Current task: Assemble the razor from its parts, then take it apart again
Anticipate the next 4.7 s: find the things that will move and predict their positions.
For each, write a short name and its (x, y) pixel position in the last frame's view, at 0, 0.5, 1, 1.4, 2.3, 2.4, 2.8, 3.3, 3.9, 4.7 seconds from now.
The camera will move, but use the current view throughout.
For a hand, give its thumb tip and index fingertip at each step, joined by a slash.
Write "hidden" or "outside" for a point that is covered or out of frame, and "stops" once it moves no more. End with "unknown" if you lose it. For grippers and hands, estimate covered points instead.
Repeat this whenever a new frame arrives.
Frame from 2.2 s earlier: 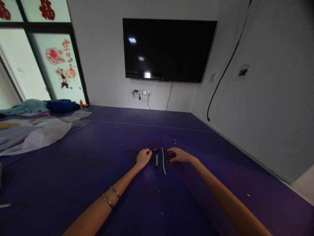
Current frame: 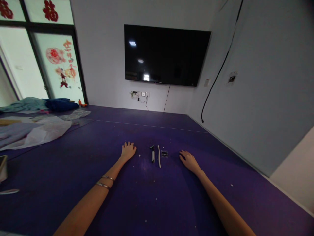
black and silver razor handle: (153, 155) (153, 155) (153, 155) (153, 155) (154, 157) (154, 157) (151, 150) (143, 147) (139, 149) (137, 147)
left hand: (135, 147)/(134, 145) (135, 147)/(134, 145) (135, 147)/(134, 145) (134, 146)/(133, 144) (156, 152)/(153, 151) (156, 152)/(153, 151) (154, 145)/(152, 149) (145, 143)/(146, 145) (145, 144)/(146, 147) (142, 142)/(143, 144)

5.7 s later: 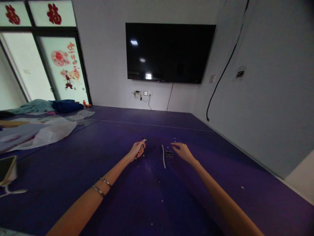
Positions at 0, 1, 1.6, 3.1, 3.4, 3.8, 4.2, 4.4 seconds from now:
black and silver razor handle: (141, 147) (145, 152) (144, 152) (144, 146) (150, 144) (155, 144) (156, 146) (157, 147)
white toothbrush: (163, 157) (163, 157) (163, 157) (163, 156) (163, 148) (164, 147) (174, 137) (179, 135)
left hand: (145, 140)/(145, 147) (149, 144)/(149, 151) (148, 144)/(149, 151) (147, 137)/(149, 144) (153, 136)/(155, 143) (158, 139)/(160, 144) (161, 141)/(161, 142) (162, 144)/(160, 143)
right hand: (174, 147)/(170, 144) (152, 142)/(150, 142) (152, 141)/(150, 142) (163, 156)/(163, 151) (161, 157)/(163, 150) (164, 157)/(164, 149) (177, 144)/(175, 140) (184, 141)/(181, 138)

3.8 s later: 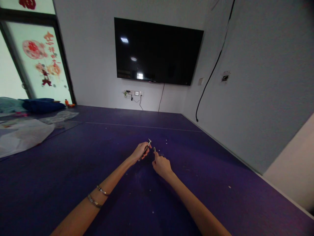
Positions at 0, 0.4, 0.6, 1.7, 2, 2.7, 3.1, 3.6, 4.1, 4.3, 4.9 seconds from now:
black and silver razor handle: (146, 149) (147, 151) (148, 152) (151, 152) (151, 151) (151, 151) (151, 151) (151, 152) stops
white toothbrush: (155, 151) (165, 141) (170, 138) (163, 146) stops
left hand: (149, 143)/(151, 148) (152, 145)/(153, 146) (153, 149)/(151, 148) (155, 154)/(150, 153) (155, 153)/(150, 153) (155, 154)/(151, 153) (155, 154)/(151, 153) (156, 153)/(151, 153) (156, 153)/(152, 153) stops
right hand: (156, 161)/(155, 152) (169, 147)/(167, 142) (176, 144)/(172, 141) (174, 148)/(170, 146) stops

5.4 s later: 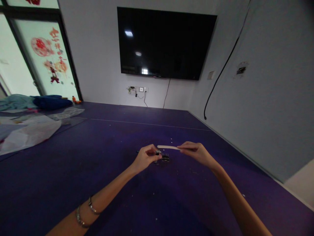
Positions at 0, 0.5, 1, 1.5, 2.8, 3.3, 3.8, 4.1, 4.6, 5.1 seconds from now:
black and silver razor handle: (157, 154) (158, 155) (158, 155) (158, 155) (158, 156) (159, 156) (157, 156) (158, 156) (155, 157) (148, 148)
white toothbrush: (170, 147) (171, 149) (172, 148) (173, 151) (172, 151) (171, 149) (168, 151) (169, 150) (192, 128) (178, 145)
left hand: (162, 157)/(157, 156) (163, 158)/(158, 156) (163, 157)/(158, 156) (163, 158)/(159, 157) (163, 158)/(159, 157) (163, 159)/(158, 158) (163, 159)/(157, 157) (163, 159)/(157, 157) (160, 154)/(157, 154) (153, 147)/(154, 150)
right hand: (181, 151)/(176, 148) (182, 152)/(177, 149) (183, 152)/(178, 149) (184, 154)/(179, 151) (183, 154)/(178, 151) (183, 152)/(178, 149) (182, 153)/(176, 150) (182, 153)/(177, 150) (194, 136)/(189, 132) (178, 149)/(176, 147)

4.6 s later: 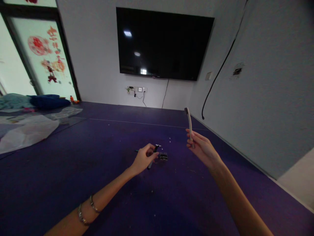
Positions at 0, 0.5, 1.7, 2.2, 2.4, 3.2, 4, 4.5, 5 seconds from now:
black and silver razor handle: (153, 156) (147, 147) (151, 150) (151, 150) (152, 150) (153, 152) (154, 152) (156, 157) (156, 157)
white toothbrush: (190, 127) (176, 144) (169, 164) (172, 165) (171, 164) (170, 164) (170, 164) (167, 165) (166, 166)
left hand: (159, 153)/(155, 153) (151, 146)/(152, 149) (155, 151)/(156, 149) (156, 151)/(157, 148) (156, 151)/(157, 148) (157, 153)/(158, 150) (158, 154)/(158, 151) (159, 155)/(158, 155) (160, 156)/(157, 157)
right hand: (191, 135)/(187, 131) (176, 147)/(174, 146) (170, 168)/(166, 163) (174, 170)/(169, 165) (172, 169)/(168, 164) (170, 169)/(167, 164) (170, 169)/(167, 166) (168, 170)/(165, 166) (167, 172)/(165, 168)

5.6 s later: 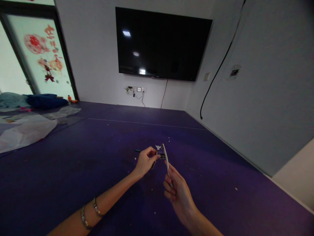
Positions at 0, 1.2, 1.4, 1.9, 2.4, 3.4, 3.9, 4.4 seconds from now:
black and silver razor handle: (156, 156) (153, 150) (153, 149) (155, 149) (153, 146) (153, 150) (153, 151) (155, 152)
white toothbrush: (167, 164) (185, 140) (183, 138) (182, 148) (177, 147) (170, 156) stops
left hand: (160, 155)/(157, 157) (156, 149)/(158, 148) (156, 150)/(157, 148) (159, 151)/(161, 150) (156, 147)/(159, 146) (156, 150)/(161, 149) (157, 150)/(162, 150) (160, 153)/(163, 154)
right hand: (168, 171)/(165, 165) (185, 147)/(182, 143) (184, 143)/(182, 140) (182, 152)/(182, 150) (182, 149)/(183, 153) (176, 157)/(177, 159) stops

